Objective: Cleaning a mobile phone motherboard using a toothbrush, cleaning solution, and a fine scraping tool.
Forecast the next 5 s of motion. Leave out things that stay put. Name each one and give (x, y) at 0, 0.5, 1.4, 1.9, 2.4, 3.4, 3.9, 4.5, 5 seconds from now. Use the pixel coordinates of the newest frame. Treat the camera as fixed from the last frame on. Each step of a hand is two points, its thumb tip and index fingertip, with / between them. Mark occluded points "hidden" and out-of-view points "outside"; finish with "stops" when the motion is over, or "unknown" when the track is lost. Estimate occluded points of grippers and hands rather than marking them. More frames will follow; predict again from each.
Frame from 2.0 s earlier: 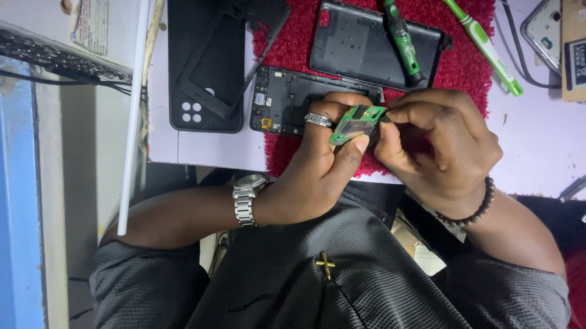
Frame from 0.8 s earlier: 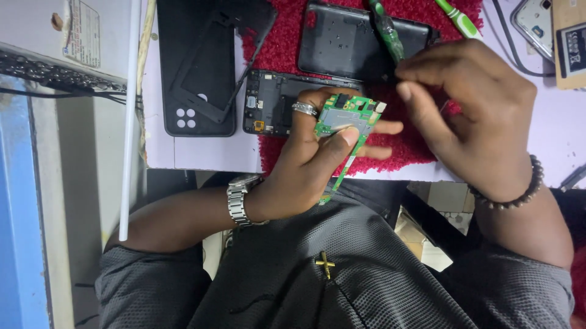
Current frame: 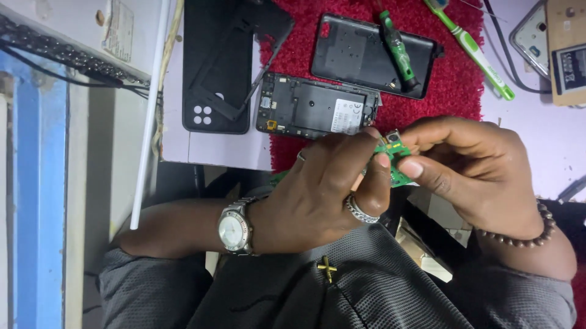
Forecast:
green phone motherboard: (389, 161) (392, 152) (388, 149) (386, 150) (373, 145) (391, 148) (386, 145) (379, 150) (373, 149)
left hand: (378, 167)/(380, 164) (376, 175)/(373, 129) (374, 169)/(374, 150) (371, 169)/(371, 156) (369, 168)/(365, 140) (366, 192)/(371, 159) (367, 169)/(371, 150) (366, 164)/(371, 148) (364, 155)/(366, 144)
right hand: (403, 169)/(398, 143) (410, 145)/(405, 131) (396, 146)/(398, 134) (393, 148)/(402, 132) (377, 141)/(392, 138) (379, 163)/(398, 158) (408, 140)/(407, 129) (390, 132)/(383, 126) (383, 131)/(385, 129)

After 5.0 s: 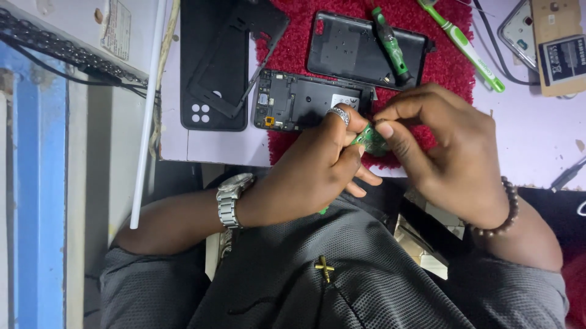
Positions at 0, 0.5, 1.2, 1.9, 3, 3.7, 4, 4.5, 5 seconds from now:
green phone motherboard: (371, 140) (376, 131) (373, 128) (377, 127) (378, 122) (376, 124) (378, 125) (374, 131) (379, 127)
left hand: (363, 146)/(364, 136) (363, 133)/(366, 123) (361, 130)/(365, 119) (362, 127)/(365, 119) (362, 128)/(371, 107) (362, 133)/(368, 111) (363, 135)/(367, 119) (364, 134)/(371, 119) (368, 127)/(369, 119)
right hand: (381, 121)/(382, 119) (381, 106)/(382, 109) (381, 106)/(381, 106) (385, 101)/(384, 99) (399, 99)/(375, 81) (398, 96)/(373, 91) (394, 100)/(380, 92) (373, 112)/(369, 101) (382, 105)/(376, 103)

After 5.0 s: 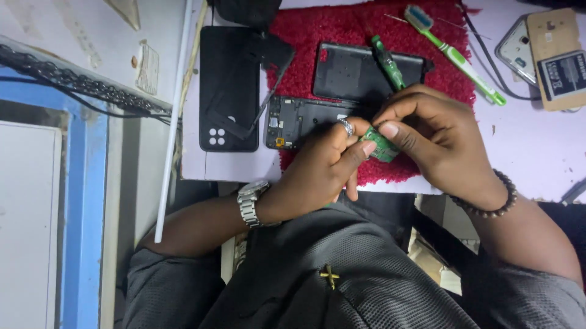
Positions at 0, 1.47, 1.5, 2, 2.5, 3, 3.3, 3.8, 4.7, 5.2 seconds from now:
green phone motherboard: (381, 144) (374, 148) (375, 148) (379, 144) (381, 149) (377, 144) (379, 149) (378, 151) (374, 150) (374, 156)
left hand: (371, 145)/(372, 136) (369, 145)/(367, 148) (369, 145)/(368, 147) (369, 146)/(372, 140) (370, 150)/(370, 149) (368, 144)/(368, 143) (370, 145)/(368, 142) (365, 143)/(358, 152) (366, 147)/(363, 144) (365, 150)/(360, 153)
right hand: (383, 125)/(378, 122) (398, 129)/(375, 136) (394, 128)/(377, 134) (384, 121)/(382, 122) (381, 125)/(377, 127) (379, 119)/(378, 121) (378, 122)/(375, 125) (380, 127)/(373, 129) stops

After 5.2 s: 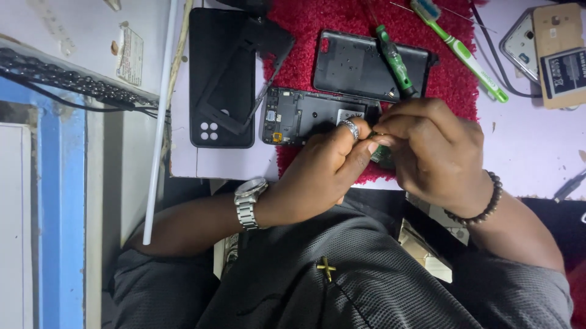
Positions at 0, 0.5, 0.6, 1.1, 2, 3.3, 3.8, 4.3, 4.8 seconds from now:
green phone motherboard: (380, 153) (408, 193) (411, 194) (386, 135) (369, 145) (398, 211) (379, 165) (374, 154) (366, 147)
small metal scraping blade: hidden (383, 109) (383, 109) (383, 109) (383, 109) (383, 109) (383, 109) (395, 109) (434, 137)
left hand: (371, 146)/(364, 149) (394, 209)/(394, 176) (389, 209)/(400, 175) (392, 187)/(395, 159) (389, 167)/(392, 112) (402, 222)/(414, 200) (388, 175)/(414, 168) (382, 160)/(407, 151) (378, 156)/(392, 126)
right hand: (387, 124)/(385, 125) (420, 217)/(425, 200) (418, 214)/(428, 199) (402, 192)/(443, 140) (400, 150)/(421, 92) (424, 155)/(427, 148) (379, 119)/(376, 102) (414, 108)/(441, 130) (436, 137)/(433, 130)

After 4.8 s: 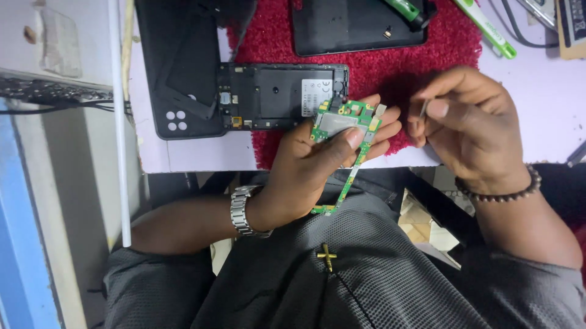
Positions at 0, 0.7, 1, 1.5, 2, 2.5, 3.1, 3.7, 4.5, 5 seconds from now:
small metal scraping blade: (424, 109) (399, 141) (388, 137) (381, 135) (378, 134) (377, 134) (379, 135) (378, 132) (379, 133) (400, 82)
left hand: (359, 137)/(376, 99) (355, 132)/(378, 107) (354, 132)/(375, 111) (348, 131)/(365, 115) (351, 132)/(366, 118) (351, 133)/(367, 119) (351, 133)/(362, 123) (350, 134)/(362, 123) (353, 134)/(365, 122) (357, 129)/(377, 104)
right hand: (428, 107)/(423, 100) (395, 153)/(402, 139) (395, 144)/(397, 131) (399, 153)/(390, 137) (398, 135)/(393, 136) (392, 125)/(383, 136) (396, 138)/(391, 139) (396, 131)/(392, 133) (391, 137)/(383, 142) (403, 95)/(405, 89)

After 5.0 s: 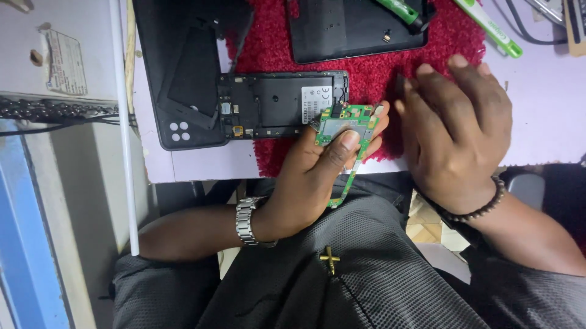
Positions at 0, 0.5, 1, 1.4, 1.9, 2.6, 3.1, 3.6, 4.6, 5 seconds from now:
green phone motherboard: (348, 128) (347, 131) (351, 140) (347, 138) (345, 137) (339, 129) (333, 129) (338, 126) (333, 119) (332, 118)
small metal scraping blade: (400, 85) (409, 93) stops
small strip of yellowish tape: (372, 122) (371, 124) (373, 126) (375, 128) (384, 122) (394, 136) (374, 151) (374, 148) (372, 144) (370, 145)
left hand: (355, 136)/(376, 109) (355, 145)/(364, 121) (359, 156)/(370, 124) (354, 152)/(365, 122) (351, 151)/(360, 121) (345, 150)/(371, 148) (364, 154)/(365, 151) (364, 148)/(363, 148) (354, 138)/(357, 140) (353, 138)/(357, 140)
right hand: (402, 100)/(405, 93) (375, 126)/(385, 122) (379, 133)/(391, 131) (383, 129)/(392, 128) (389, 122)/(394, 123) (399, 144)/(406, 143) (379, 153)/(384, 153) (378, 150)/(385, 150) (384, 152)/(388, 150) (384, 153)/(389, 150)

